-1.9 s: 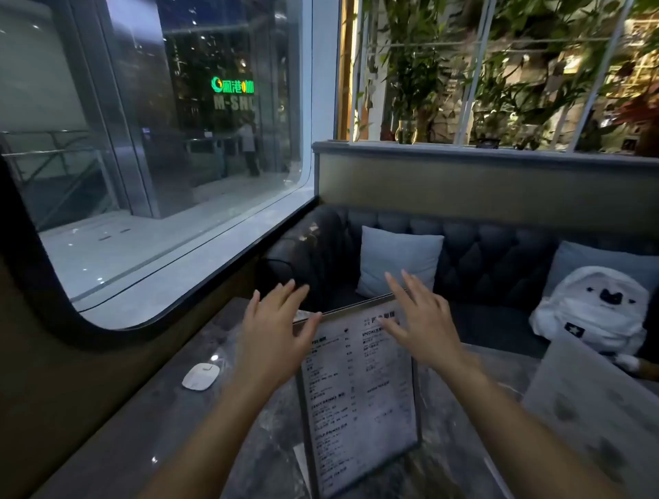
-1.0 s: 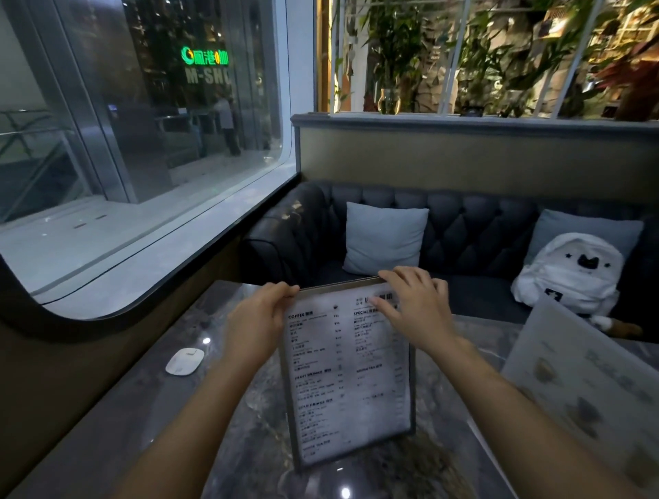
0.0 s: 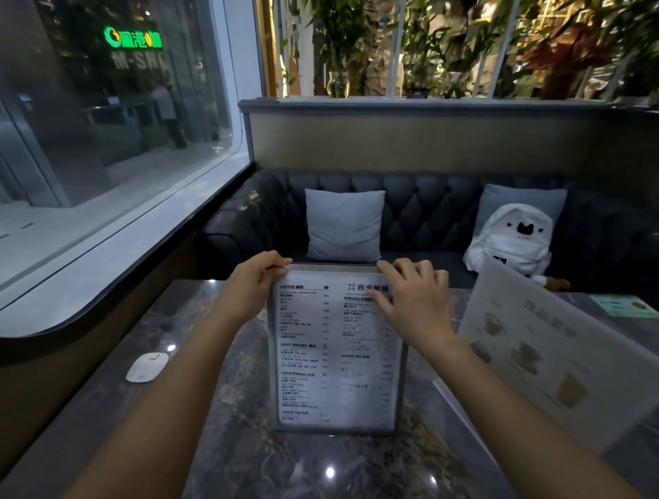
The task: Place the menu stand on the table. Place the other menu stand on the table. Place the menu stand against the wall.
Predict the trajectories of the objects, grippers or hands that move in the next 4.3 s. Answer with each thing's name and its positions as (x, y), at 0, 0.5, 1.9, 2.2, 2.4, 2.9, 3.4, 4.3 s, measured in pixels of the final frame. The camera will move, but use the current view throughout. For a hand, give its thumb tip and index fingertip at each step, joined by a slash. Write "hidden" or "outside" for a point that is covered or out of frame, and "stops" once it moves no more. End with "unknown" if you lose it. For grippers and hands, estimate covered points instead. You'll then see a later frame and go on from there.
clear acrylic drink picture menu stand: (530, 355) (530, 355) (536, 369) (523, 368) (519, 368) (510, 369) (505, 363) (505, 363)
left hand: (283, 267)/(292, 268) (395, 260)/(393, 249) (509, 272)/(536, 272) (518, 280)/(540, 273) (517, 280)/(539, 275) (517, 293)/(536, 271) (390, 258)/(381, 236) (270, 284)/(273, 282)
right hand: (371, 290)/(382, 265) (450, 288)/(460, 263) (601, 303)/(594, 296) (587, 294)/(581, 283) (587, 295)/(581, 283) (586, 295)/(582, 284) (459, 260)/(461, 243) (404, 290)/(404, 296)

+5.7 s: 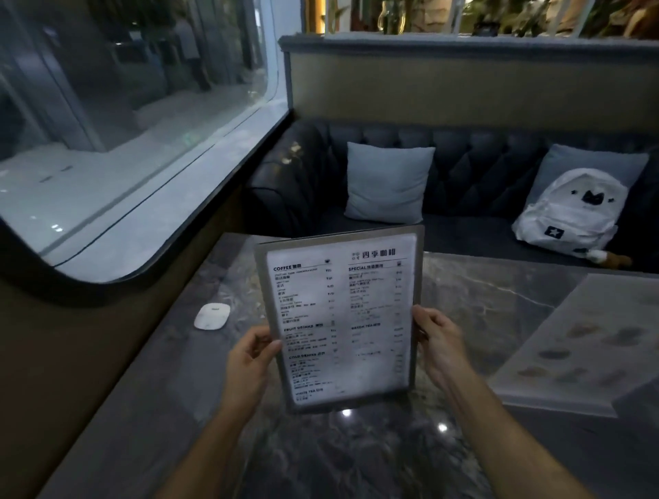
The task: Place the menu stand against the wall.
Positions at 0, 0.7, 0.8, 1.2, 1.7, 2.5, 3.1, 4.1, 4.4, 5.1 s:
metal-framed text menu stand: (343, 321) (152, 403) (131, 423) (102, 455) (117, 446) (136, 440) (114, 423) (44, 424) (15, 435) outside
left hand: (280, 342)/(285, 339) outside/(52, 497) outside outside outside outside outside outside outside (273, 415)/(261, 404)
right hand: (411, 309)/(406, 314) (227, 346)/(228, 354) (208, 357)/(209, 364) (181, 373)/(180, 378) (202, 398)/(205, 393) (219, 414)/(226, 410) (188, 403)/(196, 401) (136, 406)/(155, 403) (172, 412)/(181, 400) (333, 401)/(333, 369)

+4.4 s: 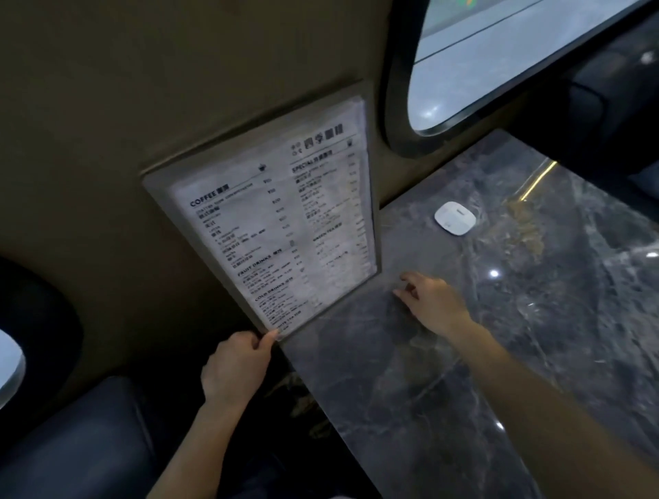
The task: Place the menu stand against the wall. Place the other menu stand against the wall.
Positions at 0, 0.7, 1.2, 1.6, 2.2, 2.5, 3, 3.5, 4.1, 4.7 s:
metal-framed text menu stand: (288, 221) (260, 225) stops
clear acrylic drink picture menu stand: hidden outside outside outside outside outside outside (501, 208) (467, 195) (444, 180)
left hand: (274, 327)/(262, 358) (512, 374)/(492, 349) outside outside outside outside outside (445, 204)/(453, 201) (428, 151)/(425, 156) (417, 131)/(414, 136)
right hand: (397, 287)/(402, 280) (574, 408)/(588, 376) outside outside outside outside outside (601, 195)/(642, 183) (547, 159)/(560, 159) (519, 123)/(522, 128)

